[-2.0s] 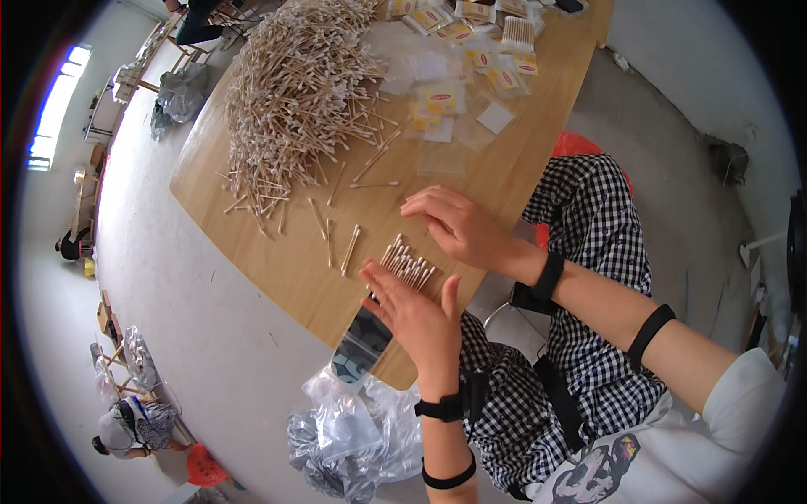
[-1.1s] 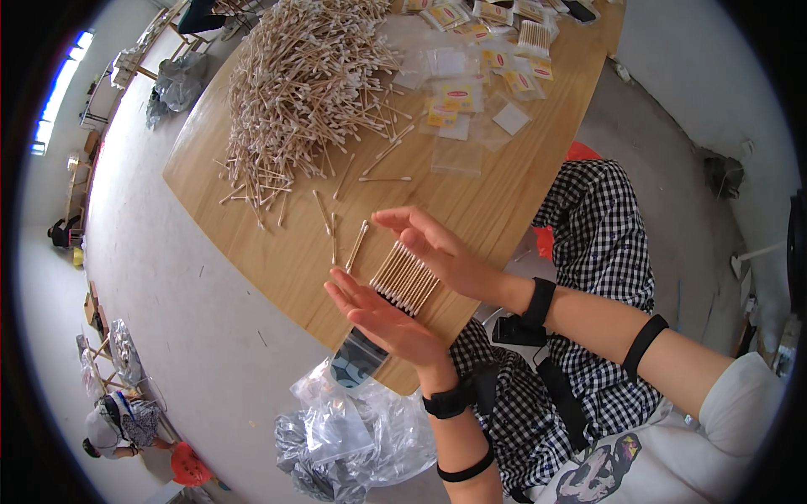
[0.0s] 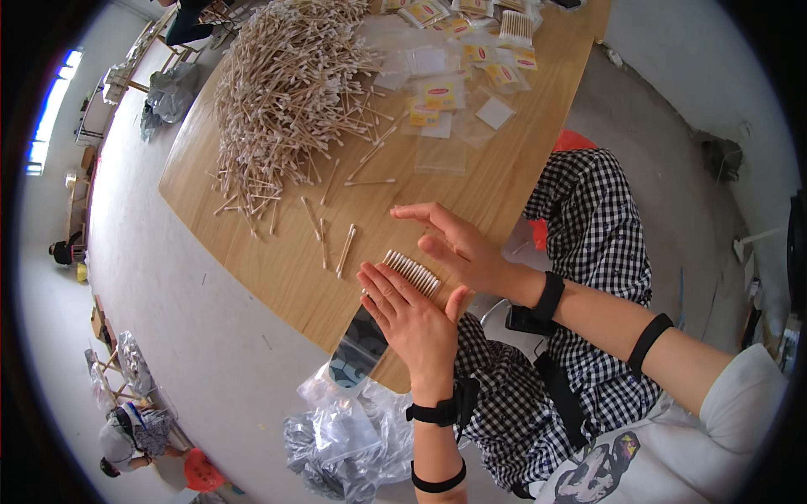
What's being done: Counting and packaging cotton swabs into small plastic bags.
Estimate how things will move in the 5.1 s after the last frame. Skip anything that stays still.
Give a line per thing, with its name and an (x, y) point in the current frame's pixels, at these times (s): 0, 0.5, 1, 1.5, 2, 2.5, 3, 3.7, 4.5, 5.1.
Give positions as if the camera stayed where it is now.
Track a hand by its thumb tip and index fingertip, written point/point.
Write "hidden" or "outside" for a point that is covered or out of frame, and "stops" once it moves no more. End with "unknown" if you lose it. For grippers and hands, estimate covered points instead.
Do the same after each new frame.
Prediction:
single cotton swab: hidden hidden hidden hidden hidden (433, 291) (434, 287) (437, 275) (546, 165) hidden
left hand: (460, 284)/(377, 265) (424, 279)/(356, 269) (338, 325)/(322, 287) (440, 289)/(357, 274) (472, 285)/(381, 269) (452, 299)/(366, 288) (421, 290)/(364, 280) unknown
right hand: (422, 243)/(399, 213) (423, 225)/(398, 209) (406, 212)/(374, 213) (419, 220)/(397, 212) (452, 264)/(458, 274) (452, 273)/(452, 273) (456, 279)/(452, 274) (448, 266)/(448, 257) (579, 172)/(580, 165) (524, 170)/(493, 160)

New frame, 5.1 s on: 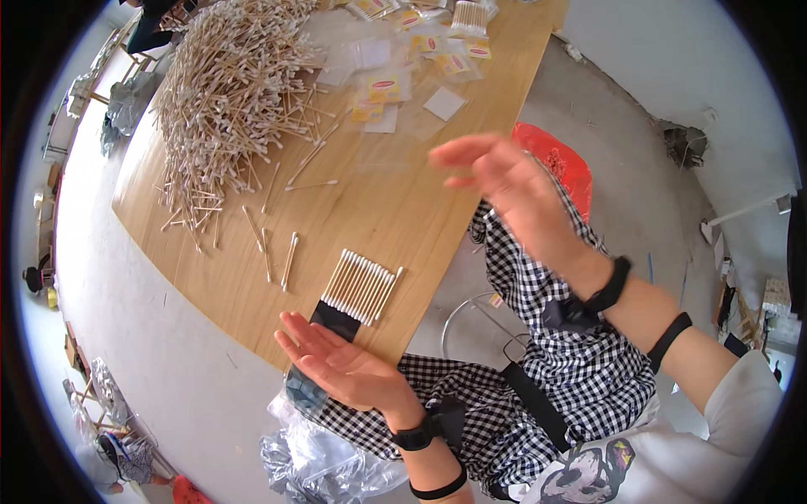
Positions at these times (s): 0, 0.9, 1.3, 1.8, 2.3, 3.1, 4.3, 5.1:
row of cotton swabs: (359, 286) (367, 283) (369, 283) (375, 277) (377, 276) (371, 279) (371, 260) (370, 258)
single cotton swab: hidden hidden hidden (353, 266) (596, 149) hidden hidden hidden
left hand: (299, 363)/(280, 329) (293, 346)/(281, 300) (413, 282)/(323, 285) (423, 269)/(333, 275) (404, 297)/(304, 317) (429, 280)/(334, 274) (432, 245)/(341, 242) (438, 245)/(340, 241)
right hand: (484, 158)/(448, 149) (362, 226)/(334, 225) (365, 261)/(365, 250) (375, 248)/(373, 240) (608, 144)/(609, 137) (415, 256)/(415, 269) (457, 435)/(414, 452) (498, 480)/outside

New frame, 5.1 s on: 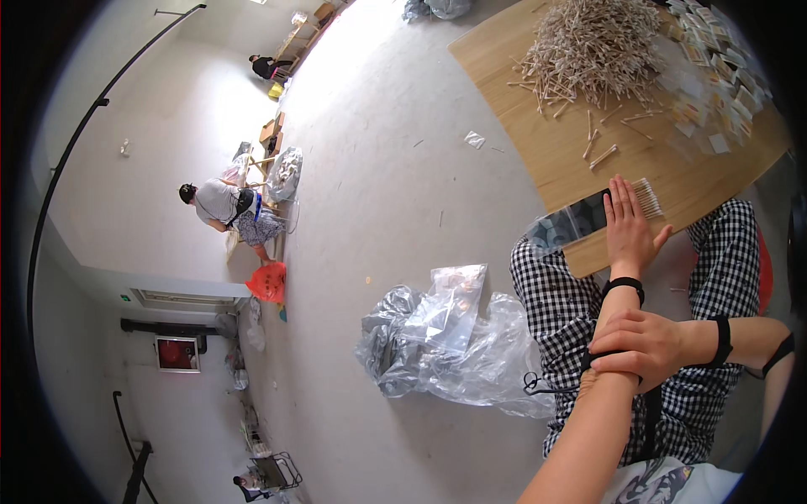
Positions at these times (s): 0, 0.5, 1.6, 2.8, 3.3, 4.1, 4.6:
left hand: (672, 230)/(625, 178) (678, 227)/(634, 179) (666, 228)/(625, 182) (663, 254)/(628, 190) (663, 251)/(629, 190) unknown
right hand: (611, 391)/(589, 366) (632, 365)/(608, 345) (559, 437)/(565, 426) (667, 213)/(663, 208) (661, 218)/(660, 222) (659, 211)/(657, 213) (656, 209)/(655, 209)

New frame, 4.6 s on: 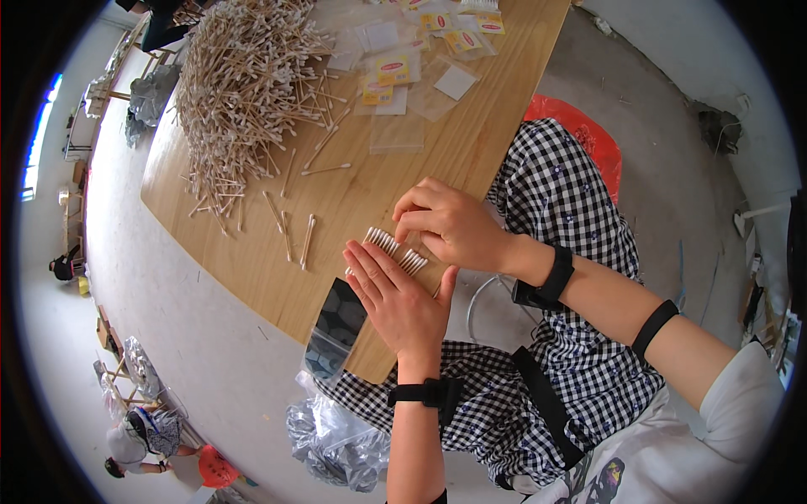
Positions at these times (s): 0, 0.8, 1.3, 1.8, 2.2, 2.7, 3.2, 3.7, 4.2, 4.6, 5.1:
row of cotton swabs: (387, 258) (387, 259) (387, 259) (391, 262) (398, 263) (390, 271) (396, 271) (388, 274) (389, 280) (393, 288) (362, 309)
right hand: (413, 238)/(410, 242) (402, 235)/(399, 234) (405, 232)/(399, 233) (402, 237)/(394, 234) (397, 238)/(395, 235) (376, 239)/(377, 229) (383, 215)/(382, 205) (392, 242)/(373, 224) (389, 245)/(370, 231) (371, 260)/(340, 228) (337, 293)/(303, 268)

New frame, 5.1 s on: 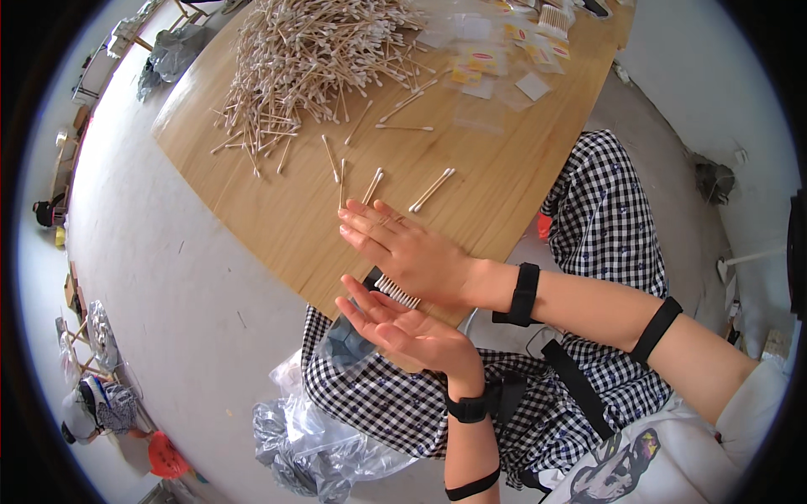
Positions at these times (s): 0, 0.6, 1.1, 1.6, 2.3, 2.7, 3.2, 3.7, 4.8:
row of cotton swabs: (405, 285) (393, 288) (384, 295) (380, 299) (377, 305) (376, 305) (374, 307) (365, 309) hidden
small clear plastic bag: (342, 345) (361, 332) (360, 327) (362, 330) (363, 332) (360, 330) (353, 336) (346, 321) (351, 328)
left hand: (369, 334)/(340, 297) (390, 339)/(340, 311) (386, 336)/(347, 306) (388, 332)/(349, 306) (391, 331)/(349, 306) (386, 328)/(348, 306) (376, 331)/(345, 318) (365, 311)/(362, 325) (359, 318)/(356, 322)
right hand: (375, 265)/(344, 229) (364, 265)/(333, 236) (352, 272)/(324, 244) (351, 278)/(323, 252) (348, 284)/(322, 257) (345, 285)/(319, 258) (345, 285)/(319, 259) (345, 288)/(318, 259) (336, 295)/(312, 266)

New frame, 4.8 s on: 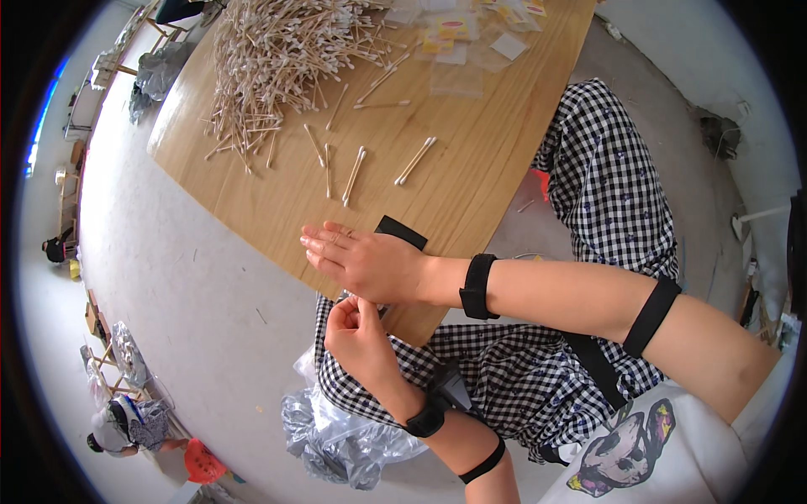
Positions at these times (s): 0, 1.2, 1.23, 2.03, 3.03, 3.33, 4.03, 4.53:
small clear plastic bag: (353, 306) (351, 328) (351, 328) (351, 328) (351, 328) (351, 328) (352, 321) (354, 315)
yellow paper label: hidden hidden hidden hidden (497, 255) (464, 301) (387, 271) (387, 268)
left hand: (362, 295)/(361, 300) (315, 318)/(290, 316) (312, 325)/(287, 324) (483, 243)/(473, 220) (470, 261)/(471, 233) (459, 307)/(429, 285) (342, 303)/(322, 302) (362, 294)/(346, 300)
right hand: (338, 275)/(311, 250) (510, 77)/(495, 47) (509, 79)/(494, 51) (477, 68)/(469, 61) (510, 231)/(505, 238) (486, 303)/(473, 307) (387, 267)/(396, 252) (384, 265)/(392, 248)

